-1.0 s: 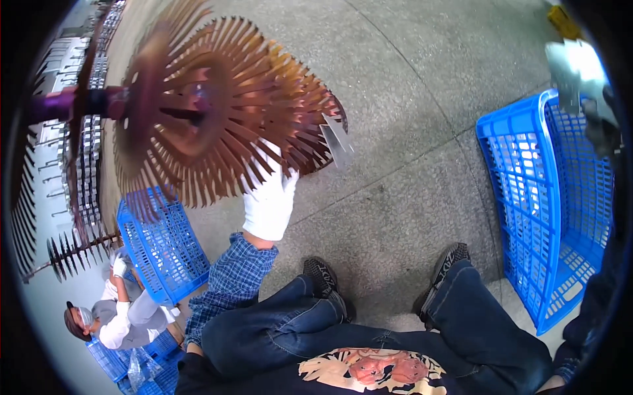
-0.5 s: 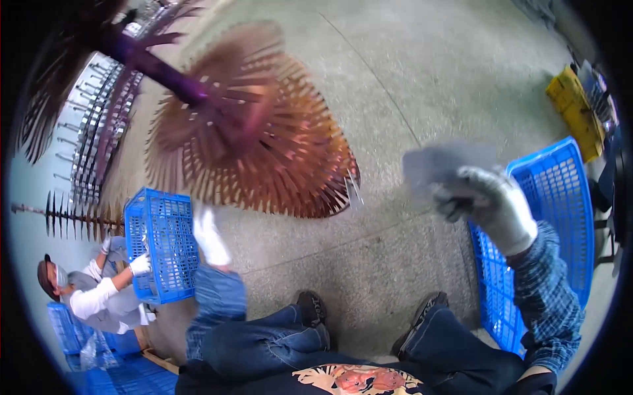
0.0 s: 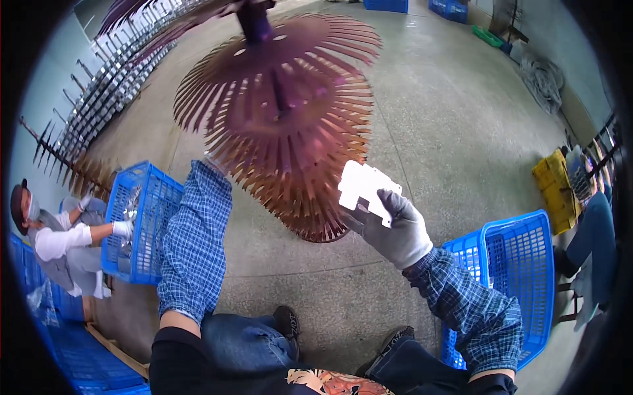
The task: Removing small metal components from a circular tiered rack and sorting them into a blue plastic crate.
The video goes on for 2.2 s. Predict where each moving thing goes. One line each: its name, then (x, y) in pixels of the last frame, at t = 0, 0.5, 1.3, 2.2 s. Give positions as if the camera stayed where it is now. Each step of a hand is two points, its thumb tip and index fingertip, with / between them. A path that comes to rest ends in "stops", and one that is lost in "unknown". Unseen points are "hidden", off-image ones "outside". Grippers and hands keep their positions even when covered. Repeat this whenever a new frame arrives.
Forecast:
circular tiered copper-colored rack: (287, 117) (283, 108) (275, 99) (277, 119)
stack of silver metal plates: (368, 190) (391, 136) (349, 79) (416, 138)
small silver metal plates: (361, 203) (363, 184) hidden hidden
left hand: (220, 107)/(233, 94) (225, 150)/(237, 135) (289, 162)/(295, 166) (342, 259)/(349, 225)
right hand: (380, 207)/(373, 201) (404, 142)/(391, 139) (365, 84)/(358, 78) (428, 142)/(420, 137)

